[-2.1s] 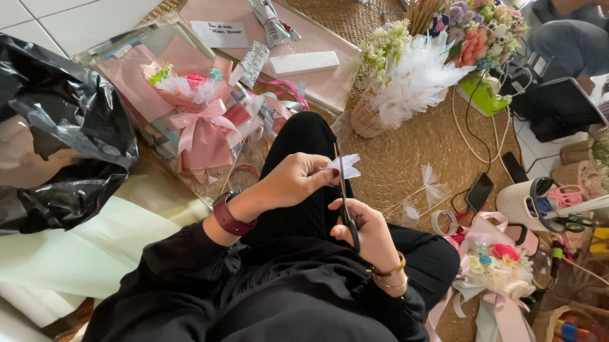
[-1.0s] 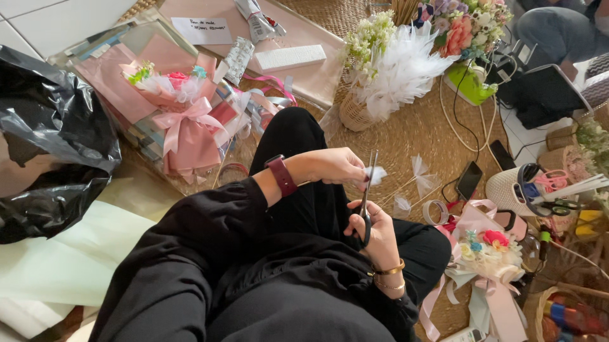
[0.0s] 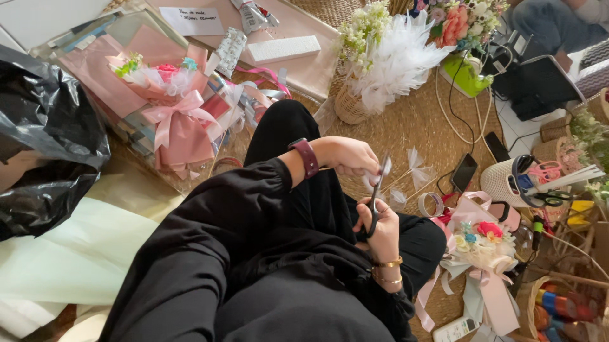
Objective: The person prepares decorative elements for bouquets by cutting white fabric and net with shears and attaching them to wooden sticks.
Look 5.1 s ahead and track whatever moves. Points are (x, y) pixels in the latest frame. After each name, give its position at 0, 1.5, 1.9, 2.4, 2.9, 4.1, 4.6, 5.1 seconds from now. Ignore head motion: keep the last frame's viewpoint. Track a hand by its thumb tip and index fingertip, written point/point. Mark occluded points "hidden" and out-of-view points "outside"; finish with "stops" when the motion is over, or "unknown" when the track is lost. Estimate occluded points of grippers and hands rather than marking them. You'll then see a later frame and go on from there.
black-handled scissors: (374, 198) (400, 185) (371, 164) (421, 195) (382, 180) (451, 199) (380, 212) (368, 210)
wooden stick with white tulle tuft: (373, 173) (224, 109) (230, 120) stops
wooden stick with white tulle tuft: (412, 169) (412, 169) (412, 169) (412, 169) (412, 169) (451, 117) (321, 129) (318, 140)
left hand: (382, 178)/(377, 189) (237, 120)/(239, 119) (346, 174)/(350, 170) (287, 157)/(292, 153) (278, 159)/(282, 157) (322, 171)/(327, 169) (327, 136)/(339, 134) (327, 163)/(334, 146)
right hand: (361, 209)/(361, 207) (385, 184)/(402, 178) (350, 178)/(362, 169) (418, 192)/(422, 195) (381, 193)/(386, 194) (426, 194)/(447, 197) (345, 231)/(363, 216) (339, 235)/(352, 217)

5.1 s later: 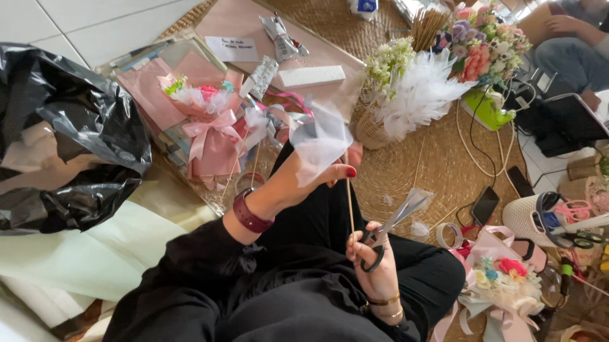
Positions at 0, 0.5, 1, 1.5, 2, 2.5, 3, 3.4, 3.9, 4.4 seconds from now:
black-handled scissors: (386, 228) (368, 233) (412, 219) (400, 218) (430, 214) (433, 226) (415, 221) (417, 215) (410, 206) (355, 233)
wooden stick with white tulle tuft: (343, 157) (345, 163) (356, 218) (349, 213) (360, 222) (353, 224) (353, 221) (348, 204) (350, 203) (347, 187)
left hand: (351, 177)/(358, 163) (352, 176)/(346, 180) (350, 212)/(370, 201) (343, 218)/(349, 217) (358, 228)/(369, 214) (359, 239)/(365, 223) (350, 241)/(351, 227) (357, 221)/(349, 225) (353, 211)/(354, 212) (345, 188)/(343, 203)
right hand: (356, 251)/(369, 234) (341, 255)/(355, 239) (386, 216)/(382, 199) (367, 233)/(389, 213) (395, 223)/(411, 214) (390, 224)/(415, 224) (370, 225)/(394, 220) (379, 232)/(400, 217) (374, 213)/(393, 204) (337, 265)/(343, 221)

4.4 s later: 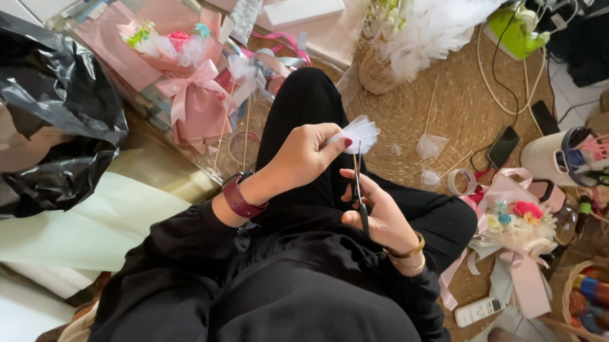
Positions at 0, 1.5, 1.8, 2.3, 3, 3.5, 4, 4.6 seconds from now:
black-handled scissors: (359, 190) (365, 189) (367, 192) (371, 194) (388, 191) (340, 182) (360, 153) (383, 176)
wooden stick with white tulle tuft: (346, 140) (355, 157) (357, 163) (362, 166) (344, 142) (229, 59) (230, 79) (230, 79)
left hand: (345, 141)/(343, 159) (359, 170)/(361, 180) (361, 177)/(365, 185) (365, 184)/(355, 190) (356, 169)/(356, 155) (263, 83)/(233, 42) (315, 203)/(323, 201) (352, 175)/(353, 171)
right hand: (340, 226)/(345, 177) (346, 225)/(353, 199) (347, 229)/(353, 202) (350, 227)/(356, 211) (365, 203)/(371, 192) (326, 195)/(335, 181) (337, 169)/(352, 149) (348, 187)/(370, 166)

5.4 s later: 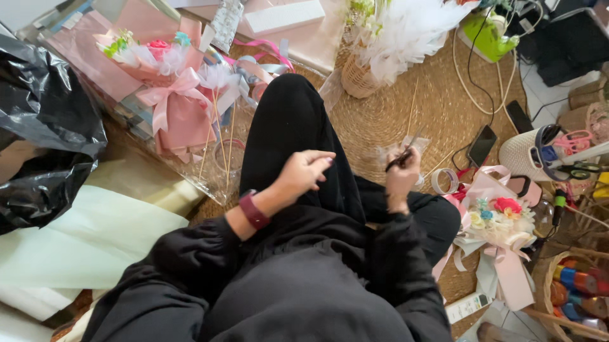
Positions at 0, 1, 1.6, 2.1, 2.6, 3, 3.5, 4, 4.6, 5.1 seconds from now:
black-handled scissors: (404, 155) (412, 144) (568, 135) (428, 130) (401, 177) (436, 133) (403, 126) (360, 172) (343, 174) (356, 183)
wooden stick with white tulle tuft: (410, 133) hidden (481, 141) (348, 111) (310, 114) (309, 110) (325, 129) (304, 118) (317, 136) (309, 140)
wooden stick with white tulle tuft: (423, 176) hidden (376, 189) (368, 182) (386, 178) (405, 175) (432, 169) stops
left hand: (330, 166)/(333, 161) (302, 154)/(307, 159) (345, 162)/(346, 140) (340, 128)/(347, 135) (305, 118)/(317, 112) (305, 124)/(311, 107) (321, 137)/(326, 135) (302, 124)/(311, 140) (325, 149)/(318, 154) (323, 145)/(315, 160)
right hand: (391, 153)/(409, 143) (413, 149)/(414, 153) (523, 132)/(545, 118) (391, 148)/(405, 135) (398, 185)/(395, 167) (417, 139)/(438, 127) (344, 139)/(377, 122) (339, 202)/(349, 150) (331, 215)/(330, 170) (340, 217)/(339, 175)

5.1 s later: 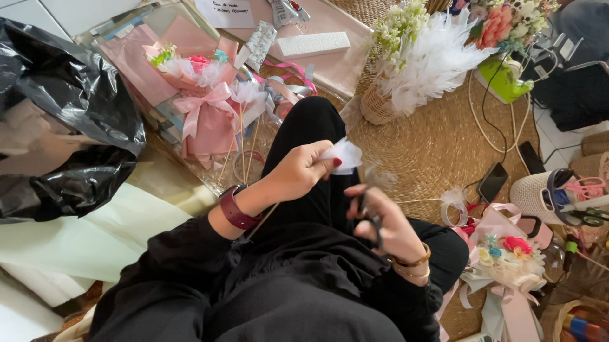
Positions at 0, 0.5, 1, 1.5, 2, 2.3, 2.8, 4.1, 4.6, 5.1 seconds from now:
black-handled scissors: (367, 204) (381, 189) (407, 169) (373, 198) (351, 208) (352, 198) (355, 205) (363, 219) (373, 221) (416, 201)
wooden stick with white tulle tuft: (329, 160) (338, 190) (347, 176) (339, 161) (340, 157) (344, 166) (346, 172) (361, 198) (372, 201) (416, 183)
left hand: (339, 166)/(331, 179) (349, 193)/(341, 209) (349, 183)/(344, 194) (335, 167)/(343, 175) (337, 162)/(338, 176) (339, 169)/(338, 186) (343, 176)/(351, 188) (361, 206)/(362, 215) (366, 209)/(369, 218) (418, 188)/(415, 190)
right hand: (349, 236)/(351, 196) (345, 218)/(365, 179) (360, 187)/(387, 166) (352, 224)/(363, 184) (332, 245)/(339, 200) (337, 237)/(339, 202) (338, 241)/(342, 215) (339, 251)/(348, 230) (349, 252)/(356, 232) (395, 216)/(396, 211)

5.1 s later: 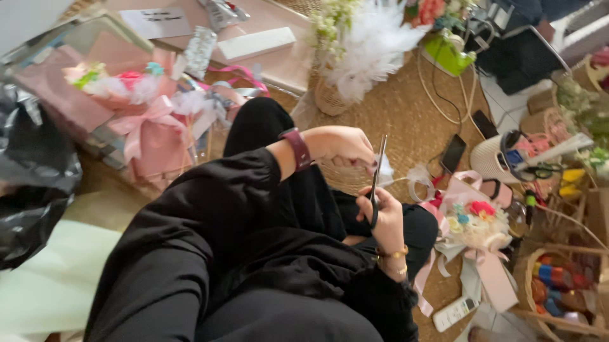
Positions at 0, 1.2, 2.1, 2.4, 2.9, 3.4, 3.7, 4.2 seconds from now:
black-handled scissors: (376, 185) (395, 184) (398, 166) (445, 179) (463, 193) (468, 200) (474, 204) (439, 178)
wooden stick with white tulle tuft: (373, 168) hidden (184, 110) (184, 110) hidden hidden hidden hidden
bunch of white tulle scraps: (353, 169) (353, 169) (353, 169) (353, 169) (370, 176) (379, 166) (419, 153) (415, 185)
left hand: (375, 172)/(373, 175) (219, 92)/(211, 58) (326, 199)/(327, 191) (351, 176)/(351, 169) (373, 182)/(372, 178) (379, 166)/(382, 164) (410, 156)/(421, 154) (417, 186)/(418, 182)
right hand: (359, 204)/(360, 199) (378, 187)/(385, 181) (383, 168)/(395, 165) (423, 176)/(435, 178) (446, 187)/(454, 190) (459, 193)/(460, 195) (464, 201)/(465, 199) (428, 184)/(442, 174)

